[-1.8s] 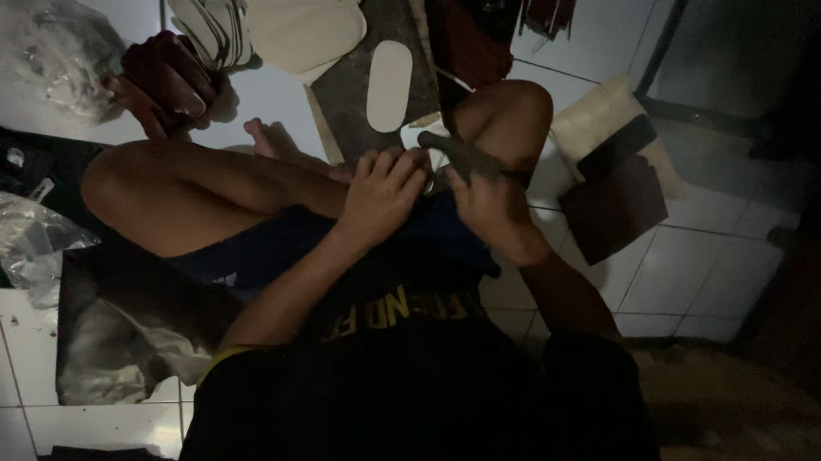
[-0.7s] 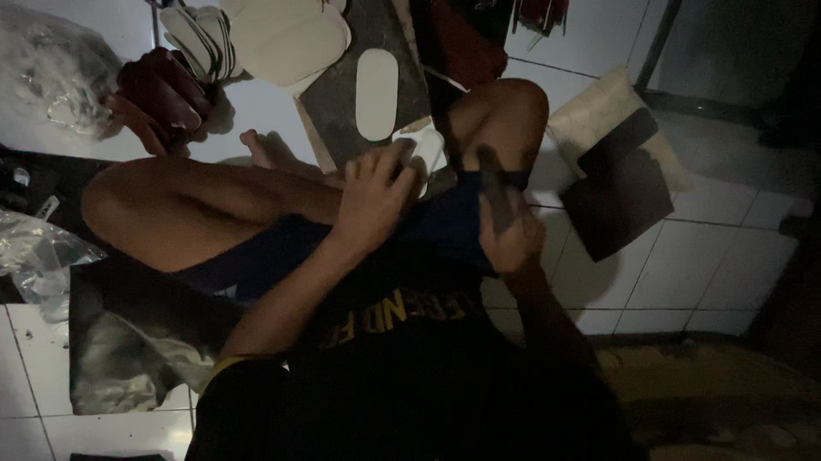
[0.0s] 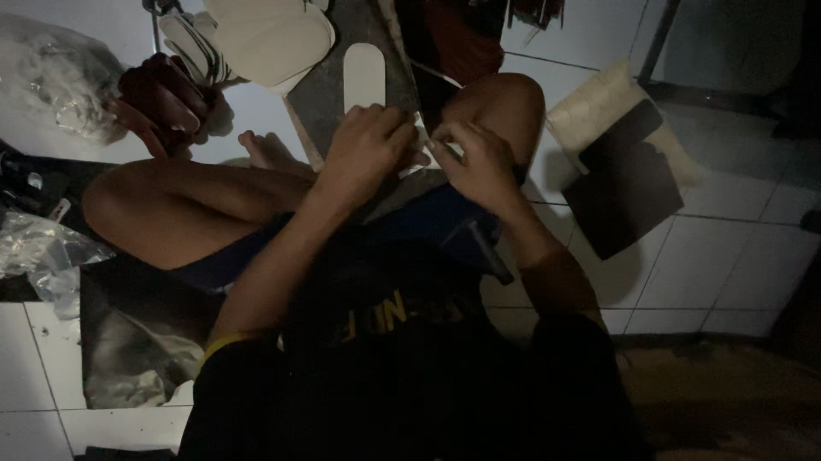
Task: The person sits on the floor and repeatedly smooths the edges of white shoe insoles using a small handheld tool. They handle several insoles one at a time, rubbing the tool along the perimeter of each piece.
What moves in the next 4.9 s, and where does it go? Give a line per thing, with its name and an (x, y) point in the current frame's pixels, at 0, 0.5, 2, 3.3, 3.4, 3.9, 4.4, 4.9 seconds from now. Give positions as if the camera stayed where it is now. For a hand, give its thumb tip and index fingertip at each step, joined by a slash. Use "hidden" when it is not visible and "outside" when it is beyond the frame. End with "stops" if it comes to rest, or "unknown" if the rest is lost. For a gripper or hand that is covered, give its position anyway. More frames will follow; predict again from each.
white oval insole: (421, 151) (428, 159) (433, 161) (434, 169) (433, 170) (429, 172) (429, 176) (423, 174)

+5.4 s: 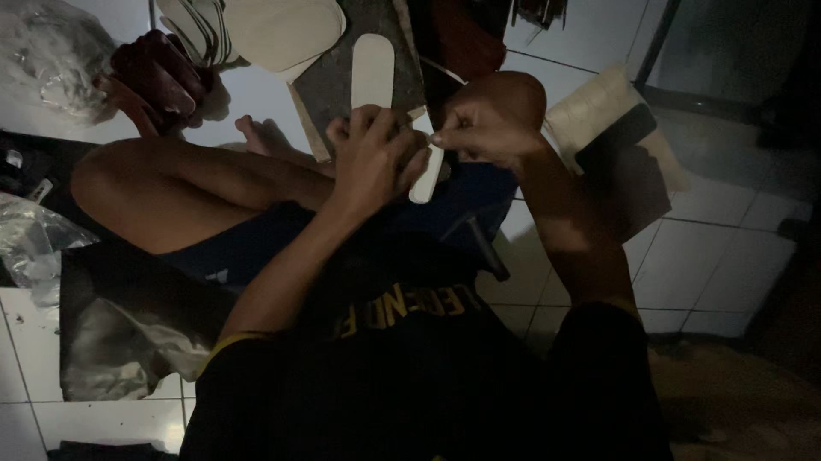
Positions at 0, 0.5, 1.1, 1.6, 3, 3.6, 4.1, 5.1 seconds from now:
small dark hammer: (480, 241) (480, 241) (480, 241) (480, 241) (480, 241) (481, 234) (481, 164) (447, 149)
white oval insole: (427, 173) (424, 168) (420, 166) (421, 160) (422, 152) (421, 152) (422, 145) (422, 154)
left hand: (423, 159)/(418, 142) (425, 153)/(417, 133) (420, 153)/(419, 138) (417, 147)/(415, 134) (406, 163)/(419, 149) (420, 163)/(410, 153) (424, 156)/(416, 145) (412, 183)/(418, 161)
right hand: (435, 140)/(450, 145) (431, 137)/(440, 137) (436, 136)/(446, 138) (430, 133)/(443, 137) (432, 139)/(452, 135) (464, 247)/(485, 212) (466, 170)/(463, 153) (442, 166)/(442, 163)

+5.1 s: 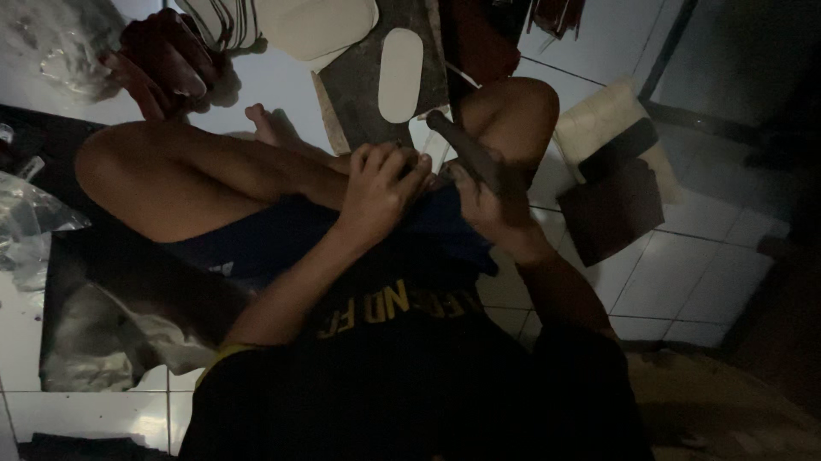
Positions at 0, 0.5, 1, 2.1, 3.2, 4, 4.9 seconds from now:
small dark hammer: (467, 149) (461, 166) (481, 151) (486, 231) (474, 231) (472, 257) (472, 257)
white oval insole: (432, 151) (432, 153) (438, 152) (388, 139) hidden hidden hidden
white oval insole: (400, 76) (400, 76) (400, 76) (400, 76) (400, 76) (420, 149) (410, 150)
left hand: (420, 180)/(428, 158) (423, 184)/(414, 173) (418, 185)/(429, 167) (366, 150)/(363, 136) (364, 121)/(342, 85) (397, 173)/(420, 150) (353, 130)/(329, 100)
right hand: (454, 165)/(453, 162) (453, 177)/(451, 161) (465, 164)/(463, 158) (485, 223)/(493, 226) (486, 214)/(490, 211) (475, 157)/(477, 146) (439, 137)/(448, 111)

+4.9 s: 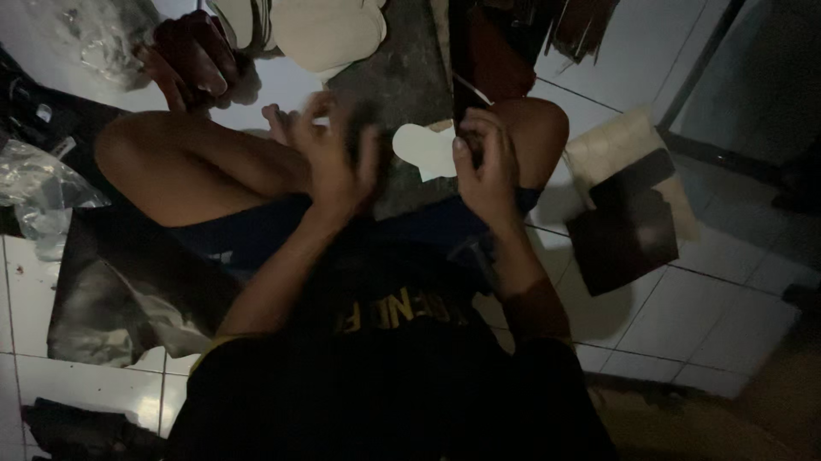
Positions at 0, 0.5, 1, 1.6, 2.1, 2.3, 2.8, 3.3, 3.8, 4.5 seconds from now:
white oval insole: (425, 149) (427, 146) (424, 135) (428, 148) (428, 151) (427, 150) (431, 156) (448, 149) (460, 148) (447, 168)
left hand: (371, 126)/(349, 95) (377, 131)/(333, 72) (378, 121)/(326, 56) (414, 148)/(427, 114) (410, 158)/(421, 130) (406, 162)/(420, 138) (395, 164)/(418, 148) (431, 170)/(440, 157) (437, 166)/(446, 152) (436, 164)/(423, 150)
right hand: (453, 137)/(465, 113) (433, 140)/(456, 103) (464, 118)/(454, 102) (423, 146)/(437, 123) (441, 148)/(437, 130) (446, 151)/(435, 135) (447, 165)/(434, 147) (452, 134)/(449, 134) (461, 127)/(457, 134) (444, 150)/(450, 151)

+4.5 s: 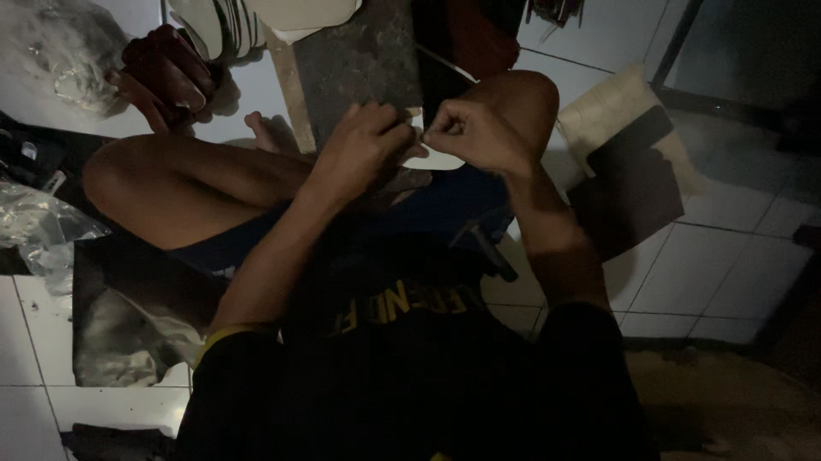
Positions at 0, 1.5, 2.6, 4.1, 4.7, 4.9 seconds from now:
white oval insole: (431, 158) (436, 165) (439, 167) (431, 174) (422, 179) (419, 177)

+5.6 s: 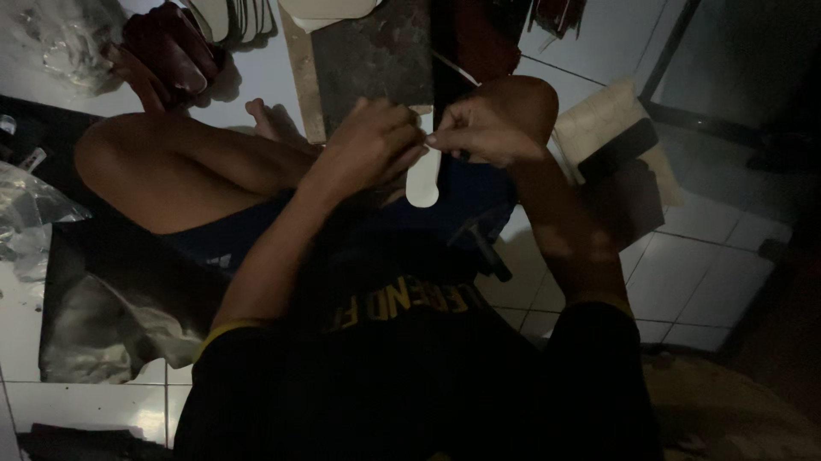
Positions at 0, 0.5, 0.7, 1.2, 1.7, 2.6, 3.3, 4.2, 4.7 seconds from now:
white oval insole: (423, 175) (417, 176) (417, 176) (414, 177) (408, 176) (411, 169) (416, 163) (423, 155) (429, 151)
left hand: (420, 153)/(416, 140) (421, 155)/(415, 141) (421, 156)/(418, 141) (422, 157)/(416, 145) (421, 156)/(416, 146) (414, 165)/(415, 149) (408, 170)/(416, 158) (410, 159)/(421, 142) (413, 160)/(427, 144)
right hand: (431, 142)/(445, 145) (431, 141)/(445, 145) (431, 145)/(443, 144) (430, 144)/(444, 145) (430, 145)/(441, 146) (424, 145)/(439, 146) (424, 144)/(444, 146) (434, 115)/(430, 130) (442, 111)/(432, 131)

